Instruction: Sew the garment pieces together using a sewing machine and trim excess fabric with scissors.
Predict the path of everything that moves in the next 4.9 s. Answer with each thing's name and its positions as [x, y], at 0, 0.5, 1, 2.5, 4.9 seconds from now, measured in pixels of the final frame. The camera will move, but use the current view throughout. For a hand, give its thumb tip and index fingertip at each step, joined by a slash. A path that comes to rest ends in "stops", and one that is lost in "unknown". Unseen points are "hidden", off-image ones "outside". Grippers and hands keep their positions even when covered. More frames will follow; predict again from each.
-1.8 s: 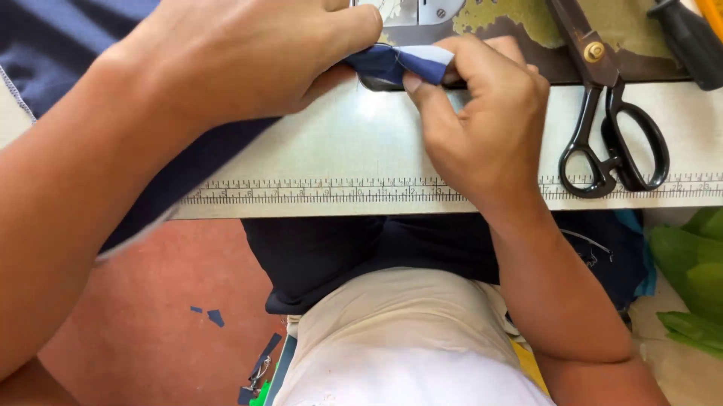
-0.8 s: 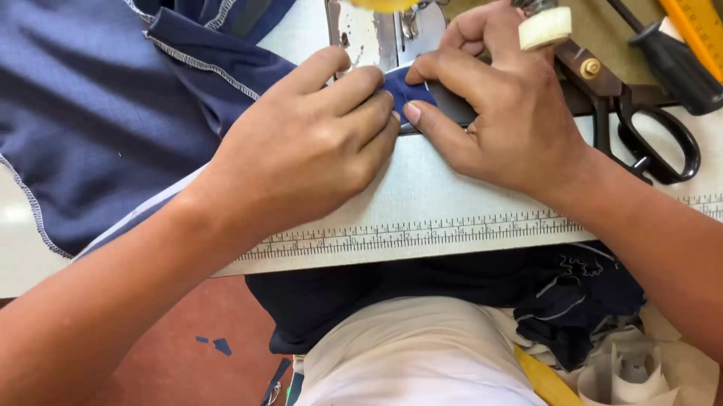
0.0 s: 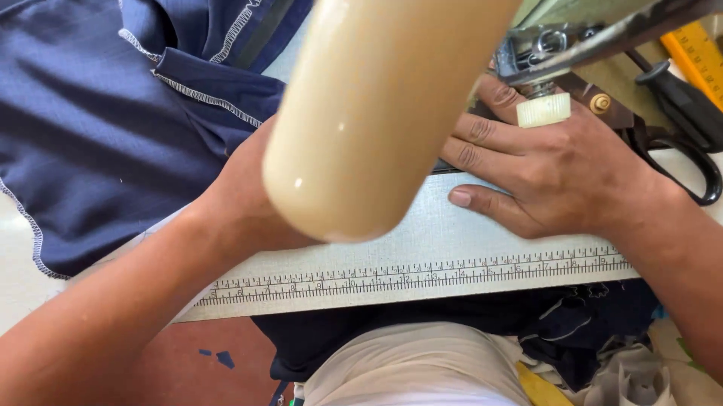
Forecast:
navy blue trousers: [141, 118] [130, 127] [105, 157] [102, 107] [103, 81]
left hand: [363, 153]/[377, 157] [355, 140]/[372, 135] [368, 154]/[387, 140] [339, 133]/[344, 147] [345, 118]/[325, 116]
right hand: [452, 186]/[426, 141] [467, 192]/[437, 132] [454, 194]/[425, 129] [429, 189]/[419, 103] outside

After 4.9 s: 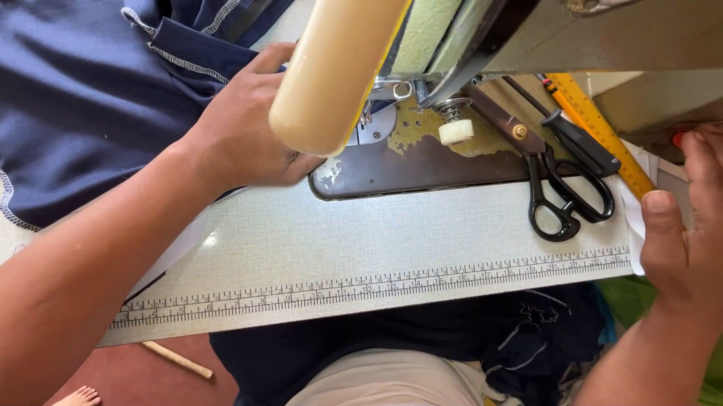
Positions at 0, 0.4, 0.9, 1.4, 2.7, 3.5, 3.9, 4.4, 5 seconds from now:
navy blue trousers: [130, 90] [114, 102] [104, 148] [4, 306] [119, 271] [120, 270] [121, 270] [123, 264] [114, 259]
black-handled tailor's scissors: [533, 156] [533, 156] [533, 156] [533, 156] [332, 314] [342, 310] [362, 310] [374, 311] [367, 300]
left hand: [330, 134]/[313, 133] [322, 126]/[312, 129] [318, 126]/[335, 120] [188, 239]/[205, 227] [255, 286]/[268, 283] [251, 281]/[256, 287] [251, 281]/[258, 284] [254, 278]/[263, 279] [257, 289]/[271, 286]

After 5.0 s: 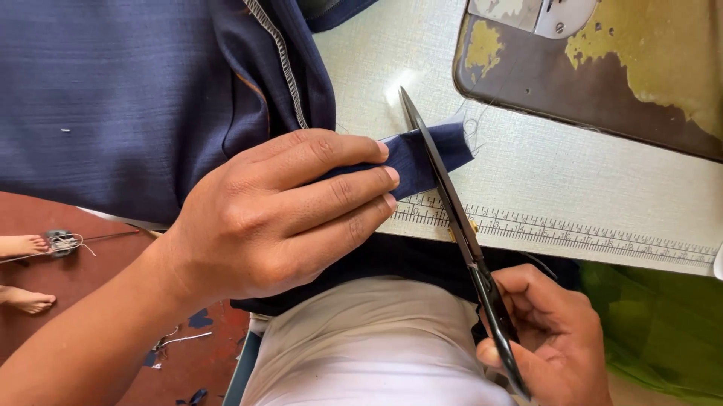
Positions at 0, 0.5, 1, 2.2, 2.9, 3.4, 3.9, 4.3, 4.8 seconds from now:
navy blue trousers: [175, 96] [206, 71] [186, 142] [321, 39] [325, 77] [315, 102] [333, 118] [296, 109] [274, 110]
black-handled tailor's scissors: [470, 248] [644, 196] hidden outside stops
left hand: [378, 204]/[382, 203] [401, 242]/[384, 168] [407, 269]/[388, 229] [565, 269]/[569, 257] [606, 289]/[625, 268] outside [591, 308]/outside [591, 355]/[646, 288] [578, 359]/[546, 349]
right hand: [480, 345]/[483, 310] [605, 274]/[645, 249] unknown

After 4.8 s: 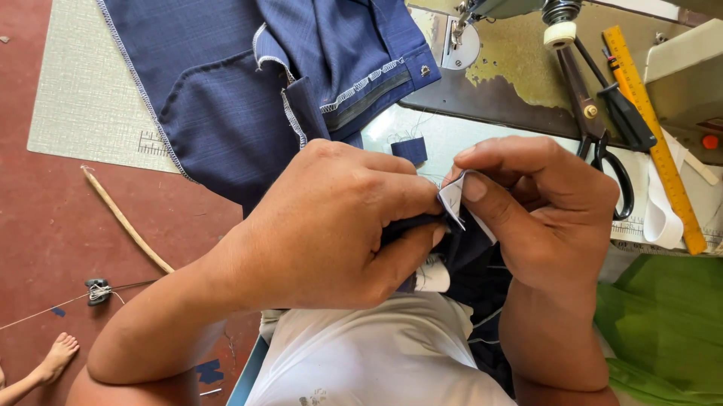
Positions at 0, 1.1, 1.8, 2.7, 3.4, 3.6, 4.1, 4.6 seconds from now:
navy blue trousers: [260, 96] [267, 110] [265, 119] [272, 119] [274, 119] [281, 120] [294, 113] [293, 114]
left hand: [436, 228]/[423, 231] [432, 247]/[437, 244] [429, 249]/[414, 251] [451, 223]/[429, 240] [440, 250]/[425, 257] [448, 245]/[444, 250] [466, 276]/[448, 233] [446, 253]/[440, 236]
right hand: [462, 180]/[471, 161] [467, 212]/[459, 202] [460, 260]/[463, 210] [475, 256]/[476, 267] [486, 234]/[495, 203] [479, 233]/[472, 211] [472, 263]/[470, 209] [480, 253]/[461, 186]

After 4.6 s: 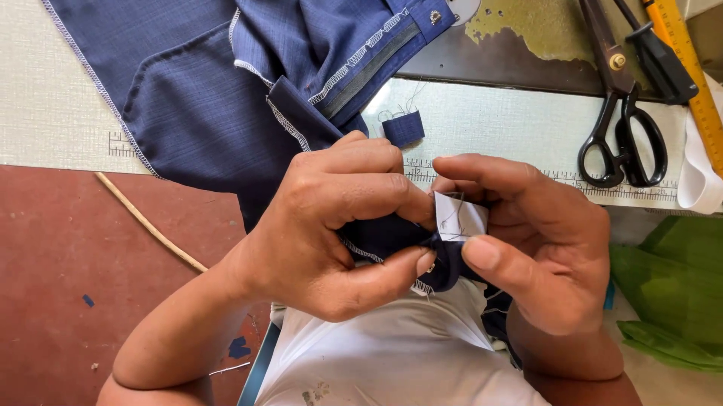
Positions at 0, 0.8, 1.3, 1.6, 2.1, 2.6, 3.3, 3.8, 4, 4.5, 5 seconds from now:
navy blue trousers: [243, 101] [263, 99] [252, 105] [245, 111] [240, 108] [220, 107] [238, 132] [249, 104] [243, 92] [230, 94] [229, 91]
left hand: [434, 251]/[426, 232] [457, 246]/[453, 228] [456, 248]/[443, 254] [452, 241]/[430, 246] [469, 281]/[443, 244] [430, 206]/[404, 230] [421, 200]/[407, 224] [448, 211]/[429, 224] [450, 202]/[433, 212] [459, 248]/[426, 177] [415, 226]/[381, 227]
right hand: [475, 246]/[454, 167] [462, 229]/[475, 199] [494, 231]/[510, 223] [474, 257]/[516, 224] [474, 276]/[497, 248] [476, 248]/[472, 233] [465, 228]/[459, 222] [456, 233]/[509, 189] [453, 216]/[467, 161] [460, 194]/[462, 173] [468, 233]/[470, 180]

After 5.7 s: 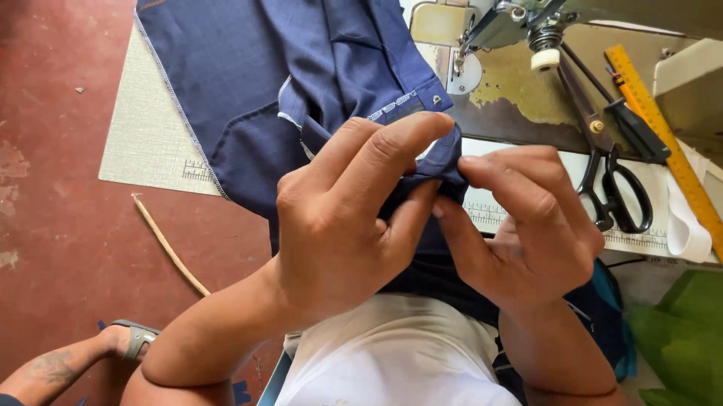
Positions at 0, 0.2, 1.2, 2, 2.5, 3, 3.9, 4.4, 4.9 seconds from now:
navy blue trousers: [299, 113] [297, 112] [309, 115] [320, 116] [305, 112] [281, 132] [280, 142] [272, 148] [273, 153]
black-handled tailor's scissors: [601, 141] [601, 141] [601, 141] [601, 126] [574, 268] [535, 274] [531, 272] [526, 266] [518, 277]
left hand: [417, 161]/[442, 127] [414, 185]/[443, 138] [423, 213]/[445, 186] [423, 238]/[447, 206] [447, 215]/[483, 209] [452, 197]/[490, 197] [450, 212]/[458, 214] [440, 209]/[449, 215] [443, 209]/[415, 220]
right hand: [450, 191]/[478, 168] [464, 182]/[474, 171] [461, 203]/[462, 191] [605, 135]/[596, 109] [535, 266]/[552, 231] [515, 235]/[529, 210] [490, 239]/[513, 223] [482, 239]/[516, 220] [488, 239]/[500, 237]

